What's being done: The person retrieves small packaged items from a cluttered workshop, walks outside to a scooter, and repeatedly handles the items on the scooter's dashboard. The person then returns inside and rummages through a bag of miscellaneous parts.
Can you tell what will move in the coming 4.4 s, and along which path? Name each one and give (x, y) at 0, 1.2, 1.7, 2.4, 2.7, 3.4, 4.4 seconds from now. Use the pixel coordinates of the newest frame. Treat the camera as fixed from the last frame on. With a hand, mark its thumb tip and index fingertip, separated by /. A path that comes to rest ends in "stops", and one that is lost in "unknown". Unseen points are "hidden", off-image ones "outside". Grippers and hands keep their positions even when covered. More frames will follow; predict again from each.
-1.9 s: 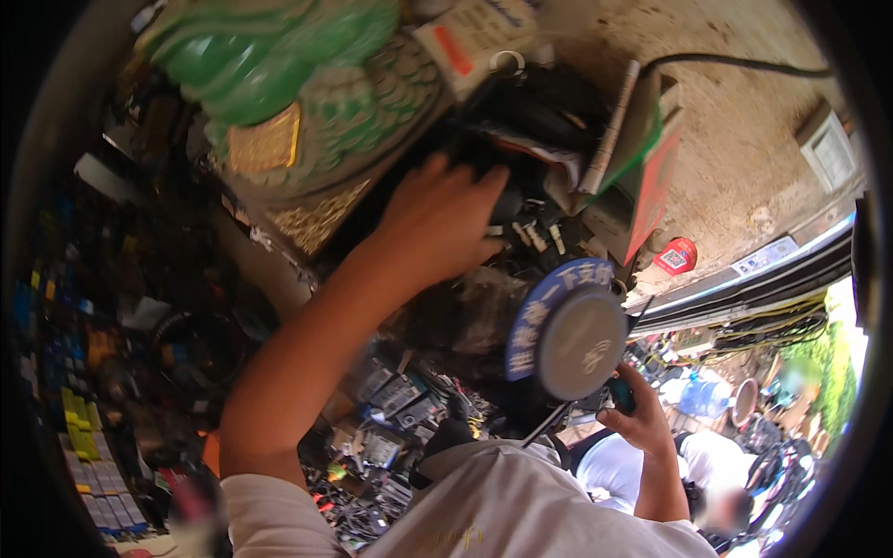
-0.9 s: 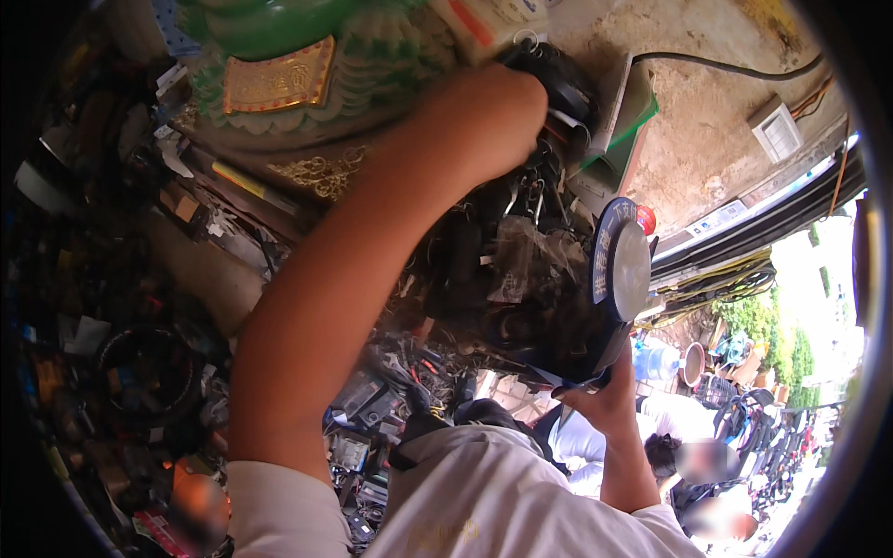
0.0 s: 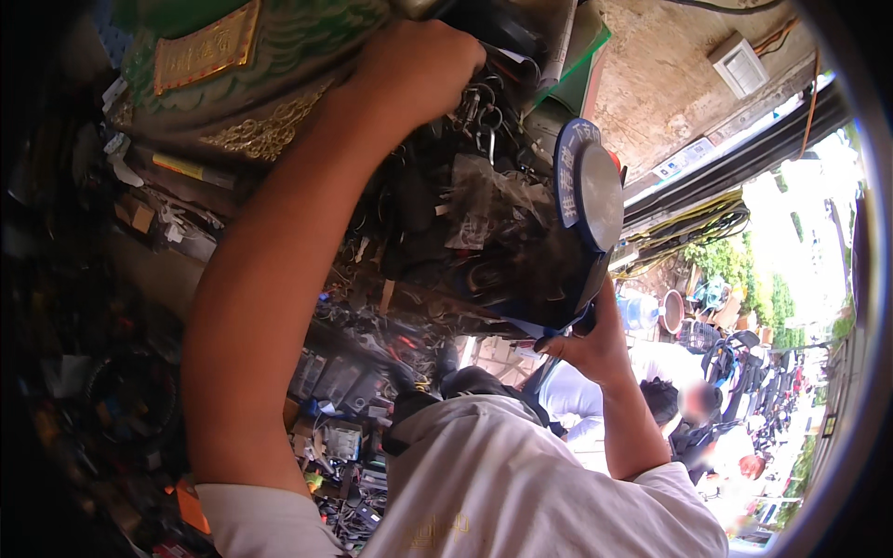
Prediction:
bunch of keys with silver fob: (483, 112) (386, 23) (475, 49) (426, 91) (434, 43) (463, 118) (463, 118)
left hand: (445, 85)/(465, 67) outside (500, 22)/outside (444, 56)/(445, 47) outside (498, 76)/(498, 52) (467, 293)/(461, 218)
right hand: (538, 351)/(592, 252) (535, 354)/(591, 252) (534, 354)/(589, 254) (532, 355)/(587, 253) (533, 356)/(591, 254) (533, 351)/(591, 250) (575, 350)/(599, 262)

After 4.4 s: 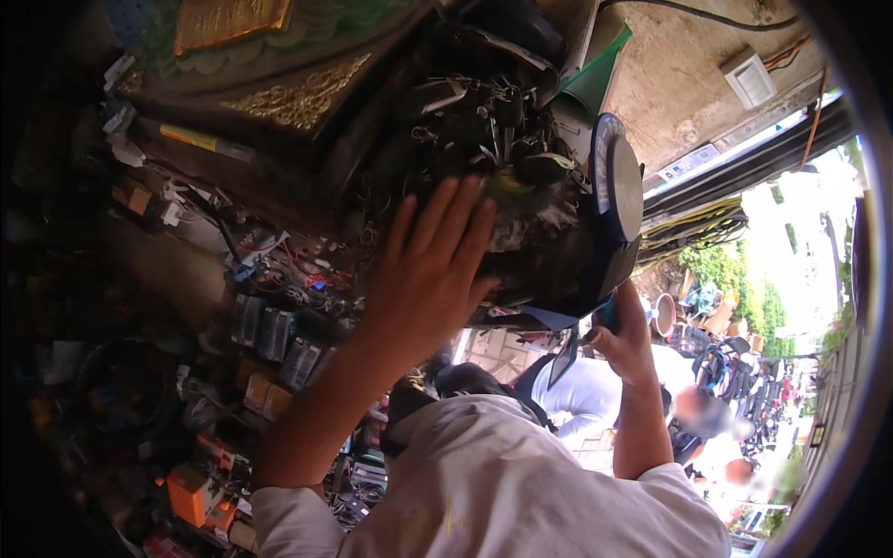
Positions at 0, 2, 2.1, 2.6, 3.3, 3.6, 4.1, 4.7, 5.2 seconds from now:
left hand: (487, 280)/(486, 204) (309, 475)/(317, 460) (312, 428)/(301, 422) (281, 400)/(268, 390) (134, 372)/(141, 374) (110, 271)/(119, 272) (149, 223)/(155, 222) (157, 239)/(164, 240) (154, 234)/(162, 237)
right hand: (589, 341)/(610, 258) (482, 403)/(476, 406) (480, 388)/(474, 393) (262, 349)/(269, 340) (202, 272)/(214, 273) (208, 261)/(210, 267) (211, 290)/(219, 285) (216, 314)/(222, 306) (190, 275)/(199, 265)

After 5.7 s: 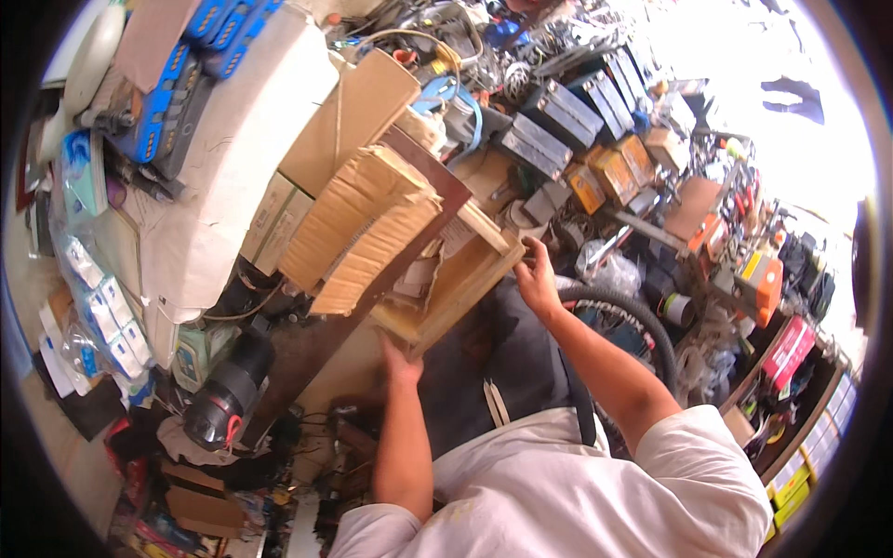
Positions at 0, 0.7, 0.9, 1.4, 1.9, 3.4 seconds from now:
light wooden drawer: (449, 279) (450, 280) (448, 280) (436, 265) (446, 266) (444, 247)
left hand: (375, 329)/(392, 318) (430, 336)/(427, 329) (431, 334)/(426, 331) (420, 318)/(415, 314) (417, 317)/(414, 320) (440, 271)/(429, 249)
right hand: (513, 262)/(522, 242) (496, 315)/(501, 302) (496, 313)/(498, 301) (482, 294)/(488, 283) (454, 290)/(485, 275) unknown

